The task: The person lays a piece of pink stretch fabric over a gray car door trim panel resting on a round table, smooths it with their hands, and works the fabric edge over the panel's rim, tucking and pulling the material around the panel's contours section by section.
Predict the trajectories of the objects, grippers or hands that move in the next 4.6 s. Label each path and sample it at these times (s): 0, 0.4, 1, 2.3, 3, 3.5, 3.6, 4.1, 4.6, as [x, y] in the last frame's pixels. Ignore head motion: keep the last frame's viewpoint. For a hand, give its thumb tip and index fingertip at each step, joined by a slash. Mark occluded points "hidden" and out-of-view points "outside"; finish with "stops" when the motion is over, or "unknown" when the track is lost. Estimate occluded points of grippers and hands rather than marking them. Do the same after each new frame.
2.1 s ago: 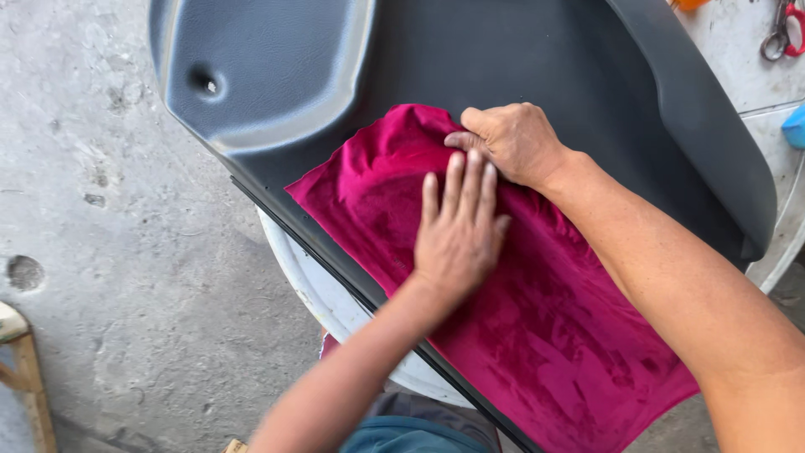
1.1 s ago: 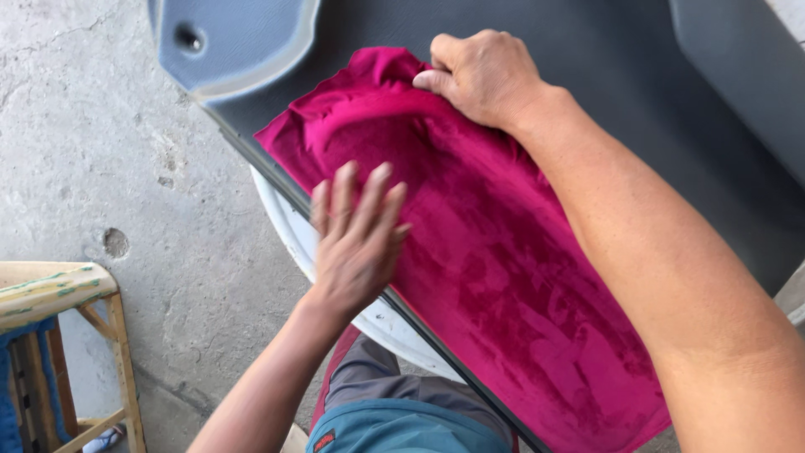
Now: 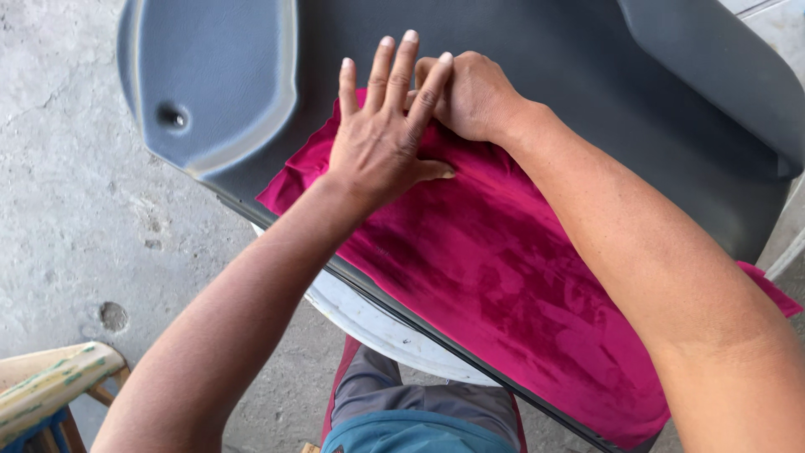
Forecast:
pink stretch fabric: [484, 258] [484, 251] [513, 268] [553, 283] [549, 281] [562, 287] [547, 282] [535, 270] [538, 274]
left hand: [451, 179]/[444, 59] [469, 169]/[440, 52] [457, 127]/[449, 47] [620, 259]/[616, 235] [646, 236]/[627, 220] [645, 252]/[631, 234] [643, 250]/[630, 231] [653, 254]/[638, 234] [654, 251]/[637, 233]
right hand: [417, 90]/[424, 89] [420, 95]/[429, 92] [765, 251]/[780, 237] [640, 267]/[652, 256] [644, 242]/[655, 241] [665, 251]/[711, 235] [629, 277]/[736, 234] [583, 269]/[697, 211] [598, 264]/[681, 218]

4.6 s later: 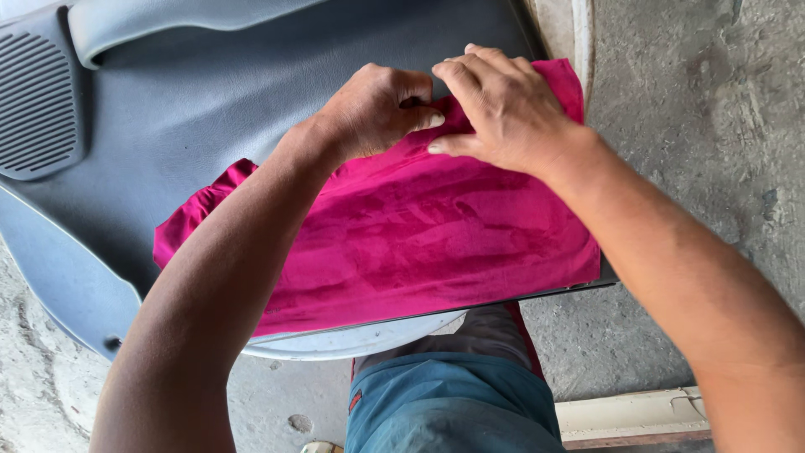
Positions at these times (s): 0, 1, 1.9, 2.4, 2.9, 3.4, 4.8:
pink stretch fabric: [384, 216] [385, 218] [406, 215] [403, 210] [400, 214] [386, 217] [382, 222]
left hand: [440, 117]/[422, 114] [435, 108]/[427, 106] [467, 127]/[441, 108] [466, 107]/[440, 107] [465, 104]/[447, 100] [476, 94]/[446, 91] [424, 117]/[401, 123]
right hand: [432, 159]/[441, 67] [428, 138]/[433, 68] [489, 133]/[492, 79] [472, 113]/[487, 94] [441, 180]/[462, 133] [438, 167]/[453, 117] [459, 161]/[482, 108]

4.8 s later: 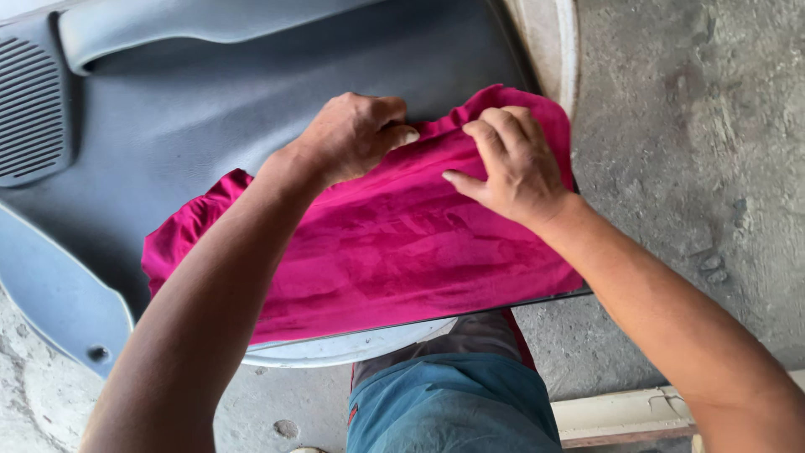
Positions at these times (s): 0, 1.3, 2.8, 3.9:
pink stretch fabric: [371, 233] [398, 226] [376, 225] [372, 187]
gray car door trim panel: [258, 136] [258, 136] [258, 136] [268, 105]
left hand: [413, 131]/[391, 136] [459, 201]/[475, 153] [494, 192]/[519, 145] [339, 236]/[289, 246]
right hand: [447, 174]/[470, 124] [484, 120]/[503, 113] [535, 181]/[550, 185] [554, 115]/[564, 115]

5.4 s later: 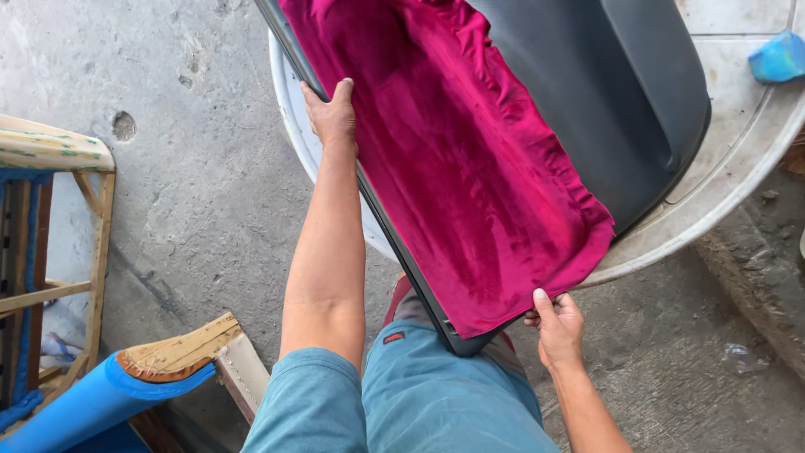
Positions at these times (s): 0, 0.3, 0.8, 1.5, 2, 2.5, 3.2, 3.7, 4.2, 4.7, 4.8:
pink stretch fabric: [453, 157] [457, 154] [452, 155] [450, 159] [450, 139] [428, 128] [451, 122] [442, 132] [433, 136] [444, 134] [444, 134]
gray car door trim panel: [503, 38] [496, 34] [497, 31] [495, 33] [470, 32] stops
left hand: [350, 76]/[295, 76] [360, 85]/[303, 82] [355, 80]/[298, 77] [350, 50]/[288, 46] [497, 209]/[474, 168] [464, 112]/[439, 81] [500, 109]/[473, 76] [460, 33]/[429, 18] [433, 18]/[395, 12] [528, 220]/[497, 202] [537, 234]/[500, 220]
right hand: [540, 292]/[540, 295] [545, 294]/[545, 297] [543, 294]/[542, 297] [548, 293]/[546, 292] [539, 343]/[544, 333] [662, 350]/[663, 337] [542, 110]/[562, 80] [537, 109]/[549, 101] [521, 116]/[534, 114] [526, 112]/[524, 85] [515, 161]/[496, 132]

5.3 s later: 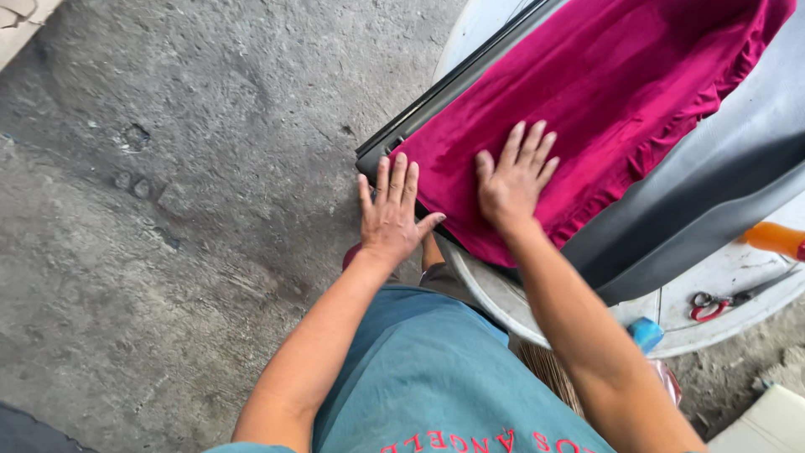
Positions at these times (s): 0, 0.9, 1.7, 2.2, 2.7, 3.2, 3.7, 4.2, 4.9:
pink stretch fabric: [591, 107] [591, 107] [545, 144] [580, 108] [580, 108] [580, 108] [580, 108] [580, 108] [592, 124]
left hand: [441, 217]/[414, 164] [397, 188]/[396, 151] [424, 236]/[442, 216] [425, 189]/[436, 162] [488, 121]/[483, 81] [635, 21]/outside [575, 51]/[600, 0] [584, 71]/[609, 21] outside
right hand: [481, 156]/[522, 126] [413, 242]/[418, 202] [448, 262]/[463, 228] [416, 243]/[434, 217] [430, 249]/[447, 226] [430, 258]/[446, 238] [480, 242]/[490, 221] outside outside

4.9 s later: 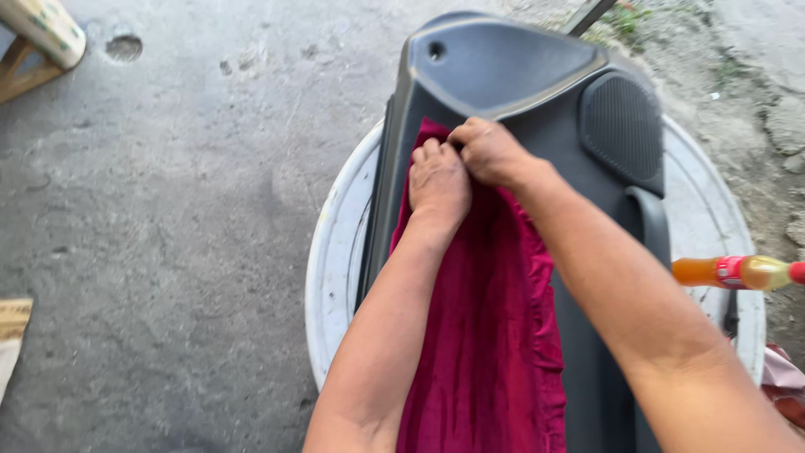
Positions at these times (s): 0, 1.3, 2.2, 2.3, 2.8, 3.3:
pink stretch fabric: [478, 321] [454, 305] [464, 338] [466, 332] stops
left hand: [452, 166]/[447, 147] [429, 169]/[428, 137] [418, 190]/[434, 147] stops
right hand: [462, 147]/[447, 142] [446, 151]/[447, 148] [463, 125]/[474, 109] [459, 136]/[467, 117] [456, 146]/[459, 143] [473, 133]/[459, 131]

